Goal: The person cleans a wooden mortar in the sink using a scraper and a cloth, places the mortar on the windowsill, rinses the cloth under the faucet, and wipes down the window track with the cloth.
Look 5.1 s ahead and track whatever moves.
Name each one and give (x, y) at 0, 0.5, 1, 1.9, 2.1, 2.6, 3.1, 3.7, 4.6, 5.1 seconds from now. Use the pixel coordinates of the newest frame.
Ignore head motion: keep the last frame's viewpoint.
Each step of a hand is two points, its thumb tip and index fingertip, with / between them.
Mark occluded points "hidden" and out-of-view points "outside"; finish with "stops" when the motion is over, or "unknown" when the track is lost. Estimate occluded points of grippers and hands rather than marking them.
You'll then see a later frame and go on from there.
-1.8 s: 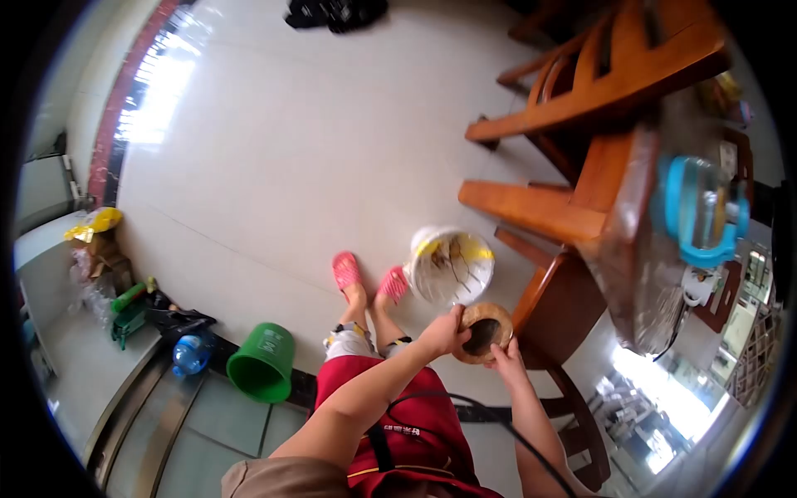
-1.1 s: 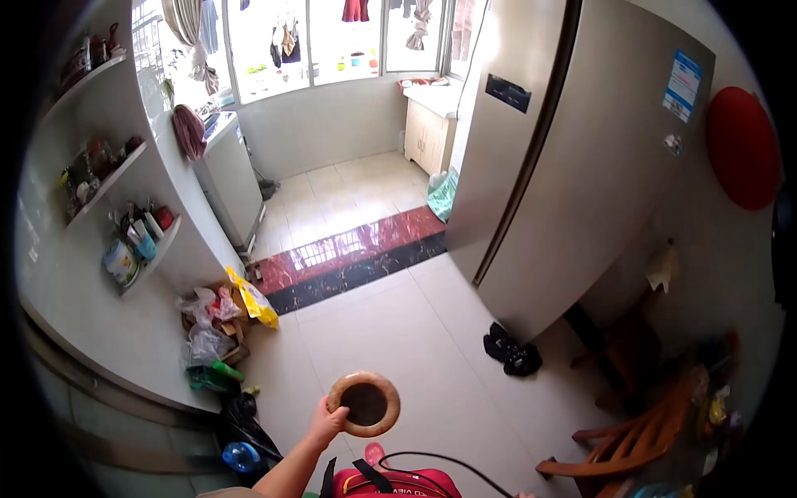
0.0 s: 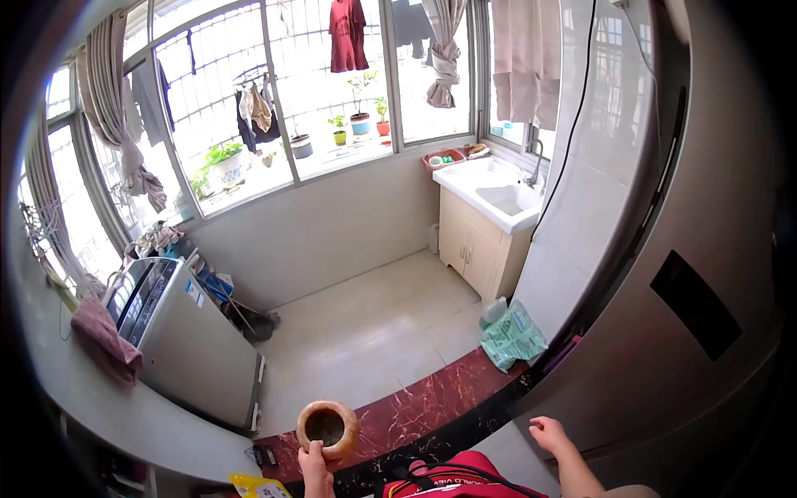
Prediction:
round wooden mortar: (327, 430) (379, 277) (408, 203) (498, 211) (499, 215) (503, 214) (502, 218) (502, 214) (497, 210) (496, 214)
small off-white cloth: hidden hidden (494, 185) (512, 213) (520, 211) (514, 211) hidden hidden hidden hidden
left hand: (319, 442)/(315, 437) (371, 283)/(367, 286) (400, 203)/(398, 205) (492, 208)/(489, 209) (495, 212)/(491, 214) (499, 211)/(495, 211) (500, 213)/(497, 220) (502, 208)/(500, 216) (493, 205)/(491, 211) (492, 208)/(489, 214)
right hand: (531, 428)/(532, 420) (520, 289)/(519, 288) (489, 223)/(490, 224) (511, 229)/(514, 229) (519, 227)/(522, 230) (515, 226)/(519, 228) (517, 177)/(521, 177) (512, 211)/(507, 217) (514, 225)/(515, 228) (513, 229)/(516, 228)

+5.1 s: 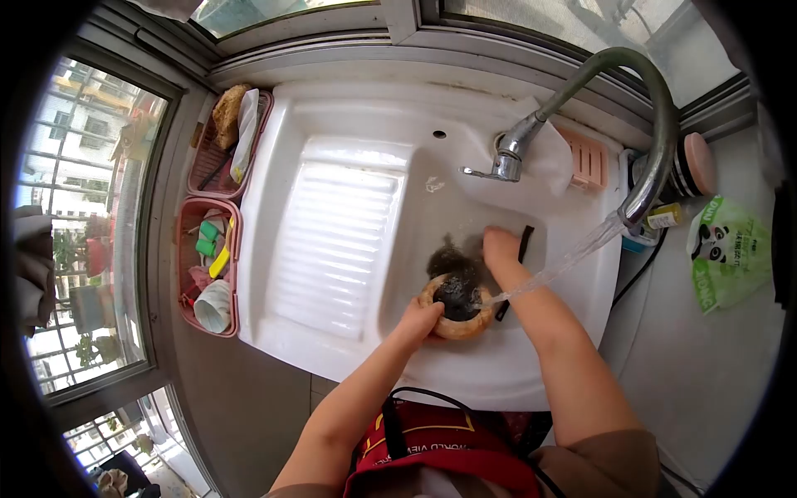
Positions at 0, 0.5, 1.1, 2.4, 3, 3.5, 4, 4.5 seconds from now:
round wooden mortar: (457, 305) (453, 312) (455, 309) (442, 312) (427, 315) (443, 321) (487, 302) (449, 293)
long black scraper brush: (514, 271) (514, 271) (540, 286) (308, 254) stops
small off-white cloth: hidden hidden (530, 286) (316, 236) stops
left hand: (442, 305)/(434, 299) (439, 310)/(436, 305) (446, 310)/(433, 300) (433, 290)/(425, 307) (422, 312)/(407, 286) (424, 315)/(413, 291) (466, 306)/(474, 286) (431, 286)/(426, 262)
right hand: (486, 247)/(490, 239) (510, 263)/(524, 253) (523, 277)/(514, 280) (455, 312)/(433, 322) (483, 258)/(490, 249) (476, 251)/(484, 250) (508, 300)/(517, 273) (469, 295)/(473, 271)

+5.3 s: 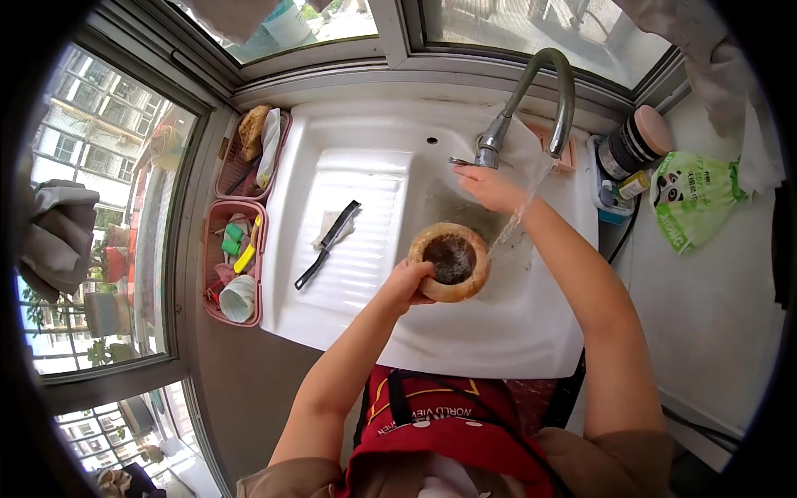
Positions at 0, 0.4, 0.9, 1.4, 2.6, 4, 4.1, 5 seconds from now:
round wooden mortar: (450, 261) (432, 257) (466, 235) (396, 257) (341, 292) (350, 276) (364, 268) (453, 271)
long black scraper brush: (327, 245) (327, 245) (327, 245) (327, 245) (287, 231) (378, 200) (417, 191) (466, 271)
left hand: (434, 270)/(436, 264) (421, 267)/(408, 239) (424, 248)/(464, 223) (376, 276)/(377, 255) (329, 301)/(335, 290) (337, 288)/(338, 275) (350, 281)/(351, 268) (441, 282)/(438, 268)
right hand: (457, 173)/(452, 165) (468, 223)/(462, 203) (490, 240)/(499, 207) (437, 227)/(438, 215) (306, 228)/(301, 230) (380, 209)/(383, 196) (420, 201)/(427, 182) (491, 299)/(477, 274)

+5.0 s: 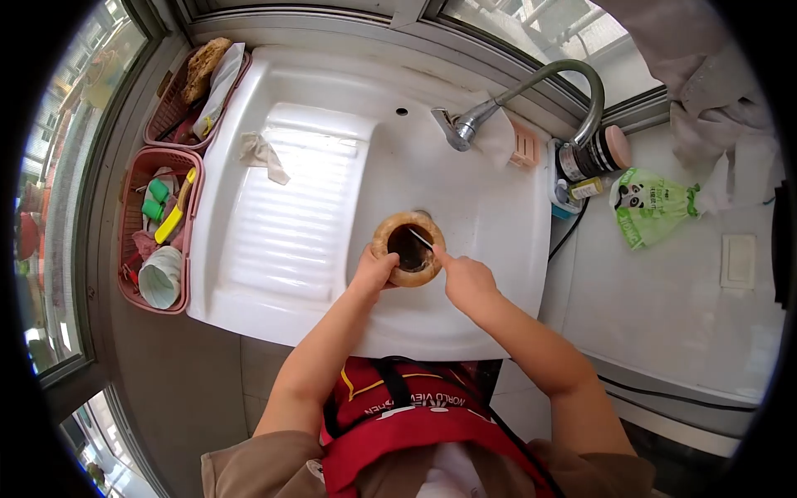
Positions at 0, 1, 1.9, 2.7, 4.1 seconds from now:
round wooden mortar: (408, 248) (305, 233) (283, 230) (289, 230) (303, 225)
long black scraper brush: (431, 248) (339, 251) (296, 257) (302, 243) (346, 244)
left hand: (397, 259)/(390, 245) (291, 246)/(293, 235) (251, 231)/(242, 213) (254, 228)/(241, 221) (285, 230)/(262, 201)
right hand: (457, 278)/(440, 252) (379, 269)/(369, 253) (321, 259)/(307, 245) (338, 248)/(315, 238) (386, 282)/(361, 250)

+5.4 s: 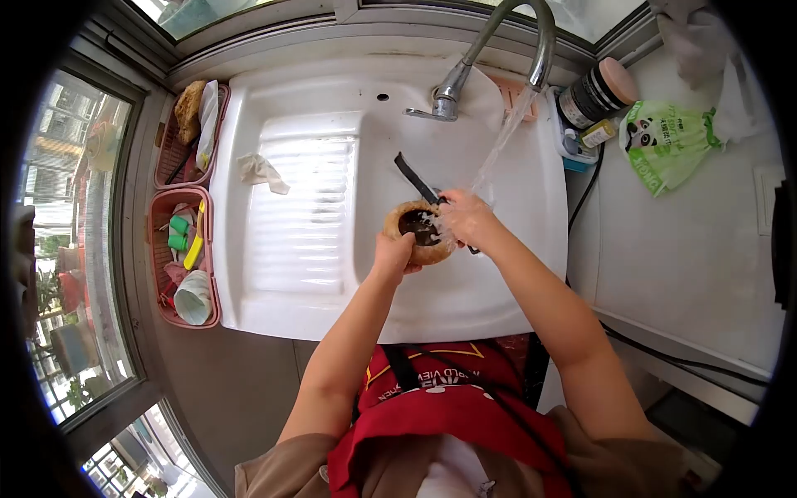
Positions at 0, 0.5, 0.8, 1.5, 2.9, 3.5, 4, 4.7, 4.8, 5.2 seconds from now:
round wooden mortar: (420, 232) (426, 233) (414, 217) (437, 228) hidden (426, 216) (419, 236) (436, 231) (439, 228) (417, 240)
long black scraper brush: (435, 200) (451, 231) (435, 257) (435, 238) (454, 254) (434, 243) (456, 269) (484, 234) (477, 232) (412, 236)
left hand: (414, 236)/(407, 231) (418, 246)/(397, 227) (407, 236)/(384, 217) (425, 240)/(421, 232) (380, 187)/(376, 167) (412, 216)/(399, 201) (409, 242)/(404, 236) (430, 245)/(443, 246) (433, 245)/(447, 246) (415, 247)/(414, 244)
right hand: (443, 208)/(441, 197) (474, 246)/(466, 240) (446, 255)/(437, 249) (454, 247)/(450, 243) (472, 257)/(461, 244) (463, 266)/(452, 245) (463, 262)/(449, 251) (479, 232)/(481, 228) (472, 233)/(474, 227) (413, 243)/(408, 225)

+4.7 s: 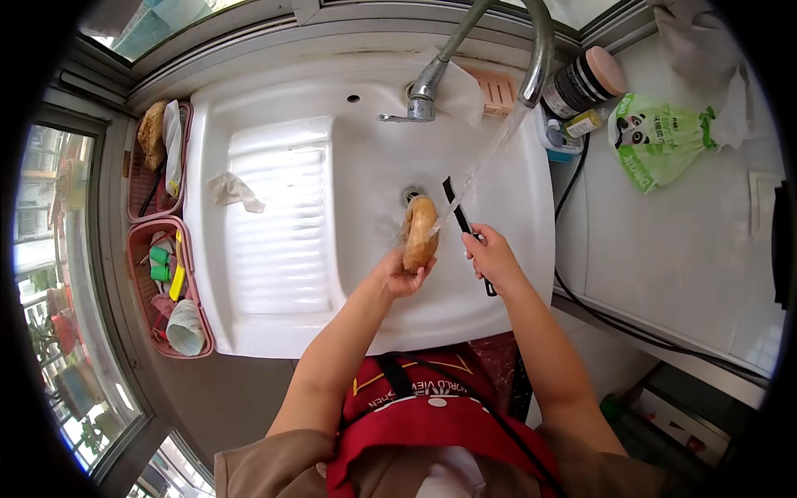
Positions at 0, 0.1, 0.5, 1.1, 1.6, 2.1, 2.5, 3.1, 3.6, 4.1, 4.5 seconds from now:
round wooden mortar: (420, 234) (422, 231) (401, 245) (403, 253) (403, 244) (394, 251) (398, 246) (399, 256) (408, 260) (412, 258) (413, 252)
long black scraper brush: (470, 235) (463, 234) (396, 246) (277, 291) stops
small off-white cloth: (234, 192) (234, 192) (234, 192) (244, 197) (397, 169) (396, 241) (395, 255) (401, 258) (412, 264) hidden hidden
left hand: (415, 249)/(429, 250) (418, 249)/(432, 249) (400, 252)/(398, 248) (400, 252)/(386, 246) (393, 256)/(385, 250) (391, 258)/(369, 254) (392, 257)/(375, 246) (393, 260)/(379, 253) (401, 265)/(384, 258) (402, 262)/(386, 251) (402, 262)/(384, 243)
right hand: (465, 237)/(466, 230) (458, 238)/(459, 230) (398, 257)/(391, 237) (268, 202)/(266, 198) (397, 145)/(390, 144) (401, 229)/(399, 223) (405, 259)/(402, 259) (406, 247)/(404, 242) (416, 260)/(413, 259) (414, 258)/(412, 256) (418, 271)/(419, 274)

